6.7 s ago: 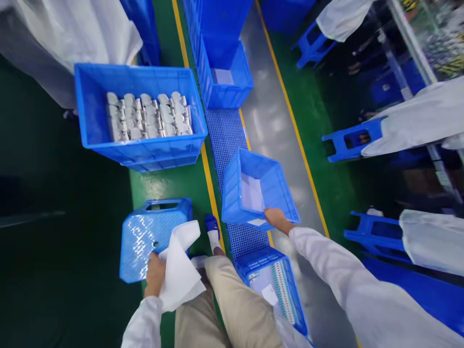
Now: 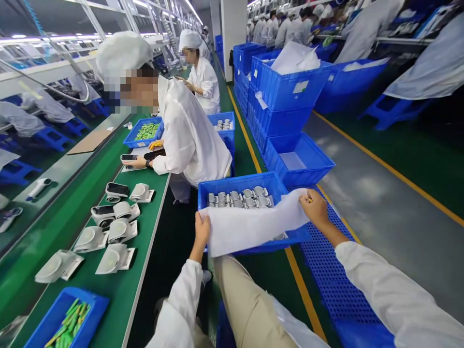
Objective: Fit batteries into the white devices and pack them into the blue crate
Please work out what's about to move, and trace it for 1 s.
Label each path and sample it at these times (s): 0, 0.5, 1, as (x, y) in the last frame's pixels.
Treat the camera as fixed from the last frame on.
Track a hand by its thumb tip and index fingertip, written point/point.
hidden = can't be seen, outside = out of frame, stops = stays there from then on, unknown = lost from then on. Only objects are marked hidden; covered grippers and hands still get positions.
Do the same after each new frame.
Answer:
white foam sheet: (254, 224) (247, 214) (246, 218)
right hand: (302, 197)/(303, 197) (289, 212)/(287, 210) (283, 220)/(281, 217)

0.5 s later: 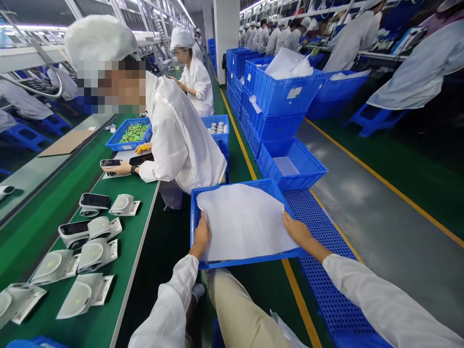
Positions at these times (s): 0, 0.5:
right hand: (288, 222)/(284, 219) (280, 230)/(279, 226)

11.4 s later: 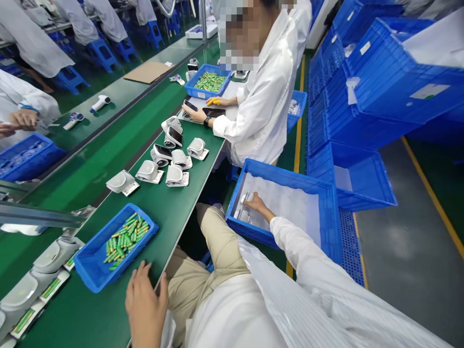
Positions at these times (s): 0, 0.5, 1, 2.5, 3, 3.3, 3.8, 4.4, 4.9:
white wrist-cuff device: (176, 176) (176, 176) (176, 176) (251, 191) (247, 196) (246, 197) hidden hidden (246, 192)
white wrist-cuff device: (149, 172) (149, 172) (149, 172) (149, 172) (149, 172) (149, 172) (149, 172) (169, 188) (257, 180)
left hand: (165, 273)/(154, 260) (160, 283)/(143, 269) (141, 295)/(135, 282) (201, 240)/(198, 227) (177, 245)/(171, 230) (175, 248)/(171, 233) (176, 257)/(173, 237) (171, 256)/(172, 240) (177, 244)/(172, 233)

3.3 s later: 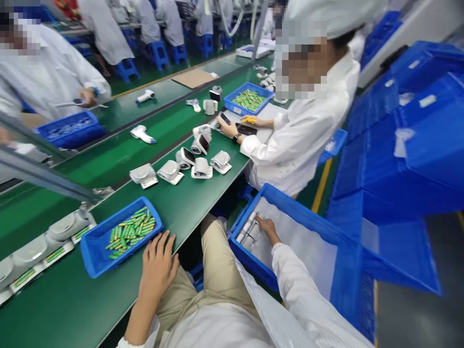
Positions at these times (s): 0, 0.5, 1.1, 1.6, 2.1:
white wrist-cuff device: (170, 172) (170, 172) (186, 191) (272, 207) (261, 205)
right hand: (256, 216)/(263, 223) (220, 183)/(225, 178) (185, 201)/(189, 188) (272, 210)/(278, 206) (262, 209)/(267, 202)

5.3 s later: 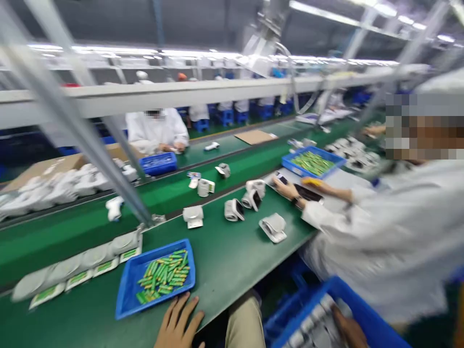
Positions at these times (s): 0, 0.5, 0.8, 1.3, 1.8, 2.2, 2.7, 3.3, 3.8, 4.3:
white wrist-cuff device: (206, 188) (206, 188) (195, 191) (186, 215) (166, 238) (168, 245) (168, 236) (168, 241) (164, 233) (170, 243)
left hand: (189, 331)/(202, 313) (191, 217)/(190, 207) (192, 195)/(189, 188) (168, 228)/(161, 216) (152, 257)/(130, 247) (158, 265)/(135, 253) (158, 260)/(146, 241) (161, 263)/(146, 247) (158, 262)/(141, 246) (165, 268)/(154, 245)

